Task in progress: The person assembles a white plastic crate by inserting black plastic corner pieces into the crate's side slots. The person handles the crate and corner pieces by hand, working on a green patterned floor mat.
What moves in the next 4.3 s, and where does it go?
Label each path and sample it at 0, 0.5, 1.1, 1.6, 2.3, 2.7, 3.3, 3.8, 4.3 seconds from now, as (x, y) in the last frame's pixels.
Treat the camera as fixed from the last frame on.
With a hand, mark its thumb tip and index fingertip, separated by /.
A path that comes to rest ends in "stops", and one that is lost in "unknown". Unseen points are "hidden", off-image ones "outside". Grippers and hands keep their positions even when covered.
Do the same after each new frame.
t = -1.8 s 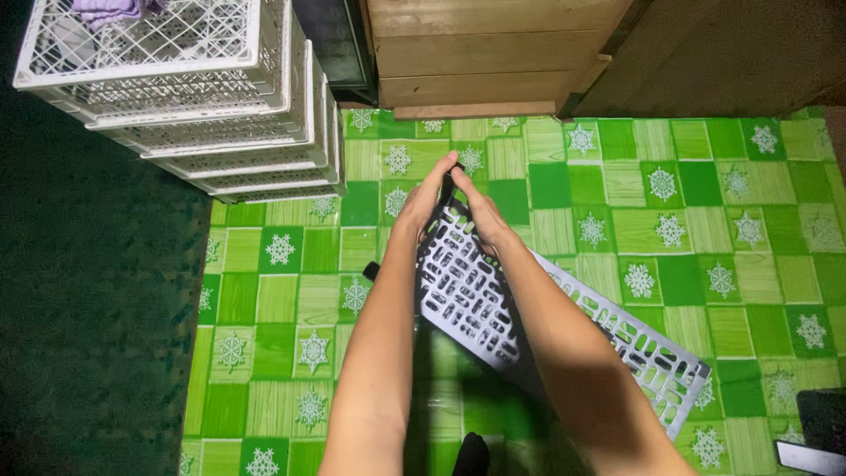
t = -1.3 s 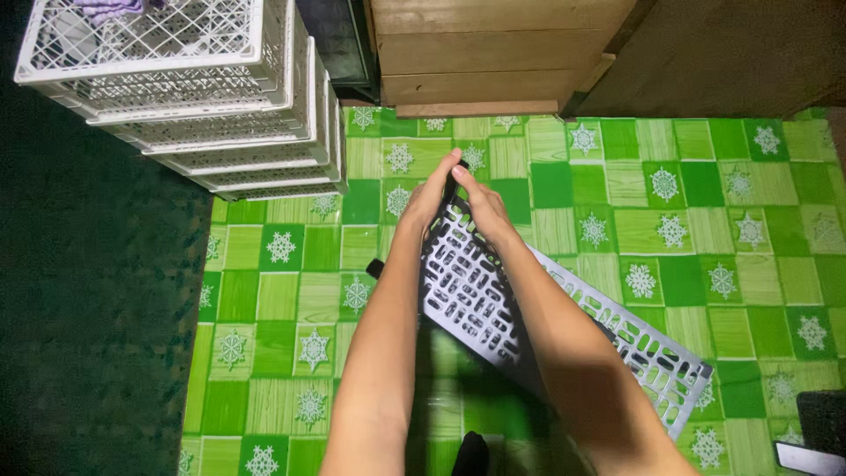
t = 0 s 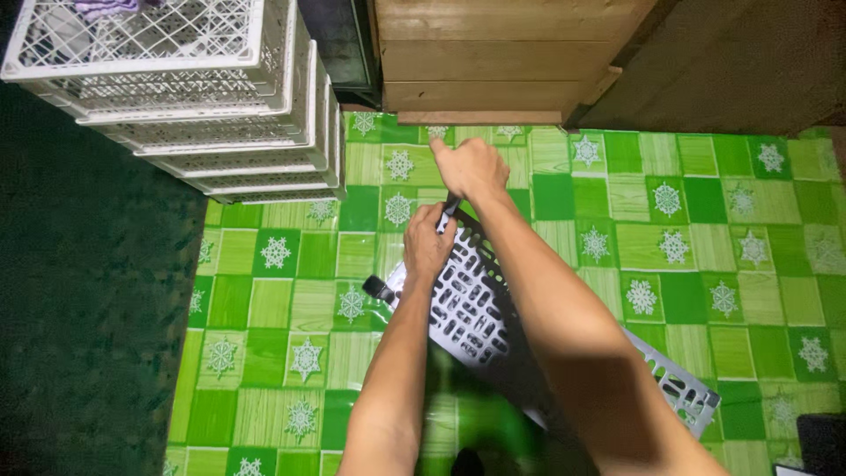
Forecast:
black plastic corner post: (453, 198) (451, 199) (455, 191) (457, 189) (458, 188) (459, 189) (457, 190) (456, 189) (401, 180)
left hand: (452, 219)/(442, 203) (450, 221)/(441, 205) (454, 216)/(444, 206) (455, 215)/(446, 200) (431, 208)/(429, 234) (430, 211)/(429, 239) (453, 210)/(433, 223) (452, 211)/(433, 230) (453, 239)/(443, 225)
right hand: (434, 140)/(459, 163) (436, 146)/(458, 163) (419, 114)/(459, 143) (443, 111)/(448, 130) (459, 156)/(452, 175) (460, 159)/(451, 175) (463, 149)/(454, 177) (461, 149)/(449, 169) (494, 215)/(498, 202)

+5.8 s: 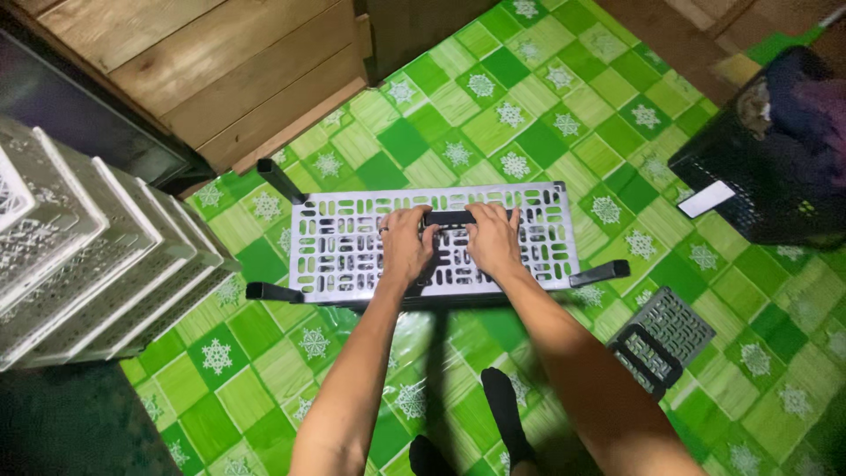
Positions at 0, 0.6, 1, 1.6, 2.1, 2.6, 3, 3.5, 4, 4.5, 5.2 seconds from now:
black plastic corner post: (451, 218) (526, 204) (606, 167) (626, 153) (616, 154) (600, 148) (598, 156) stops
left hand: (435, 228)/(429, 208) (490, 208)/(477, 188) (506, 204)/(497, 190) (525, 196)/(514, 177) (529, 193)/(522, 173) stops
right hand: (471, 228)/(467, 207) (517, 223)/(517, 201) (564, 199)/(572, 180) (571, 192)/(575, 177) (564, 185)/(566, 177) (556, 182)/(560, 175) stops

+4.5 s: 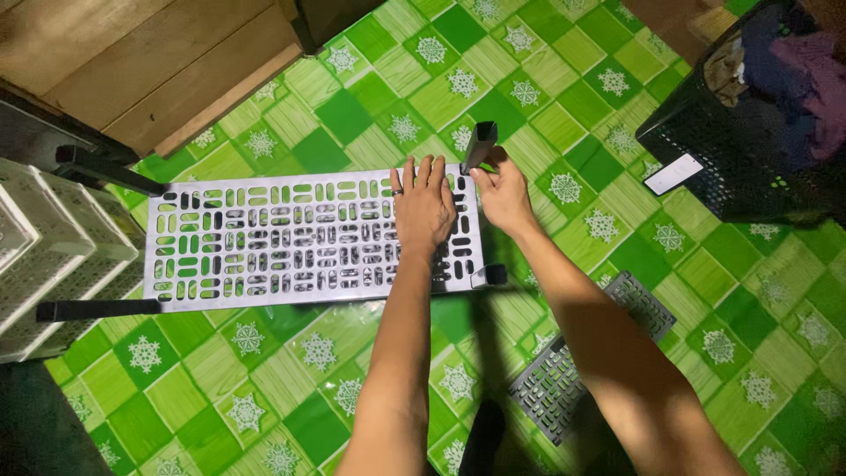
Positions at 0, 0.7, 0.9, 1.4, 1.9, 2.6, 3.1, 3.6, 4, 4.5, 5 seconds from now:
black plastic corner post: (478, 147) (479, 148) (480, 148) (476, 146) (473, 149) (470, 145) (470, 146) (466, 148) (464, 152) stops
left hand: (445, 183)/(439, 157) (445, 182)/(441, 157) (446, 183)/(441, 158) (446, 183)/(441, 158) (449, 182)/(444, 161) (457, 178)/(458, 161) (455, 178)/(460, 160) (446, 171)/(457, 153) (446, 172)/(451, 161) stops
right hand: (474, 172)/(478, 150) (475, 172)/(476, 153) (476, 173)/(477, 155) (474, 174)/(476, 161) (474, 176)/(473, 170) (469, 174)/(468, 169) (470, 176)/(469, 178) (457, 182)/(473, 172) (455, 180)/(468, 176) stops

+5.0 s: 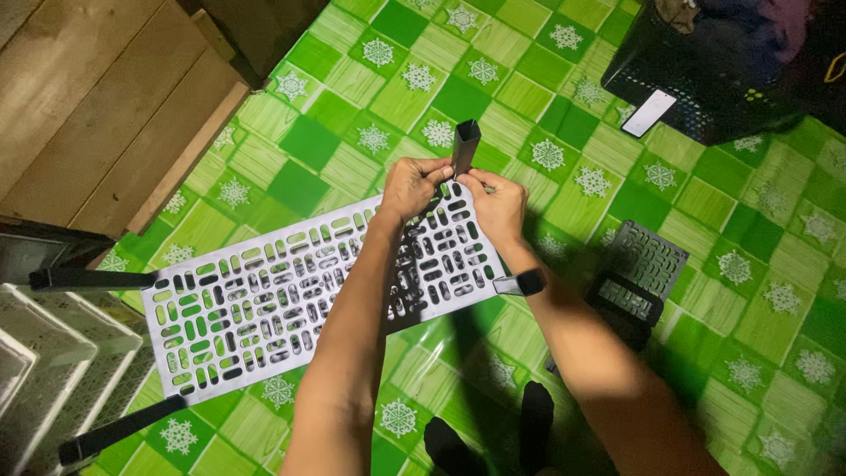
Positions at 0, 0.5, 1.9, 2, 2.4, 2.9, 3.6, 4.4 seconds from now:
left hand: (451, 170)/(452, 159) (452, 177)/(450, 158) (461, 180)/(453, 163) (463, 180)/(453, 163) (438, 150)/(430, 146) (465, 119)/(430, 139) (457, 132)/(430, 143) (463, 146)/(429, 150)
right hand: (462, 177)/(472, 170) (468, 179)/(473, 160) (467, 163)/(461, 154) (468, 165)/(463, 155) (497, 142)/(483, 141) (493, 132)/(482, 138) (483, 138)/(472, 145) (474, 126)/(468, 147)

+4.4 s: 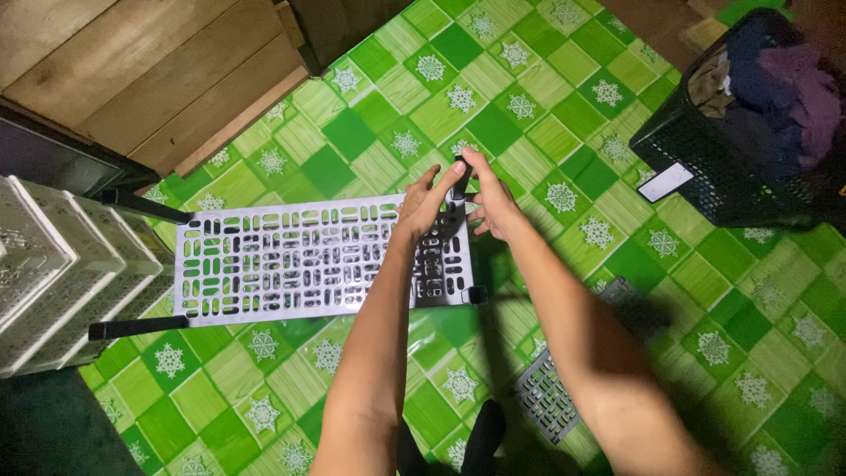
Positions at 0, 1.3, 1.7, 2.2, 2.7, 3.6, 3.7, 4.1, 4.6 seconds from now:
black plastic corner post: (460, 180) (464, 178) (463, 185) (461, 187) (458, 186) (472, 168) (472, 167) (475, 166) (468, 170)
left hand: (459, 169)/(434, 167) (443, 201)/(433, 180) (461, 202)/(457, 183) (457, 204)/(453, 185) (455, 203)/(452, 183) (418, 208)/(424, 164) (415, 201)/(422, 159) (420, 182)/(421, 148) (443, 203)/(446, 167)
right hand: (471, 153)/(470, 171) (473, 117)/(479, 124) (429, 103)/(466, 111) (418, 112)/(458, 136) (417, 114)/(457, 143) (456, 147)/(450, 152) (457, 151)/(452, 164) (462, 147)/(463, 169) (480, 137)/(466, 167)

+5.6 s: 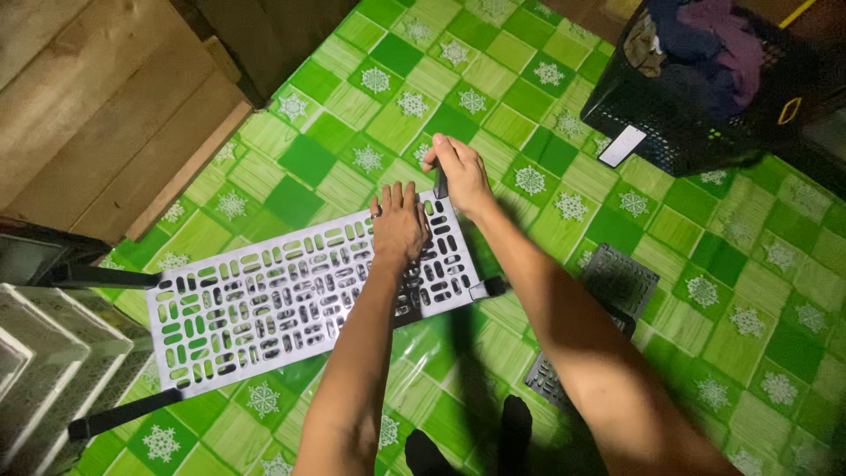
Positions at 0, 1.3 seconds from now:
black plastic corner post: (440, 177) (444, 217)
left hand: (420, 206)/(408, 182) (527, 269)/(514, 251)
right hand: (440, 138)/(429, 161) (583, 261)/(584, 242)

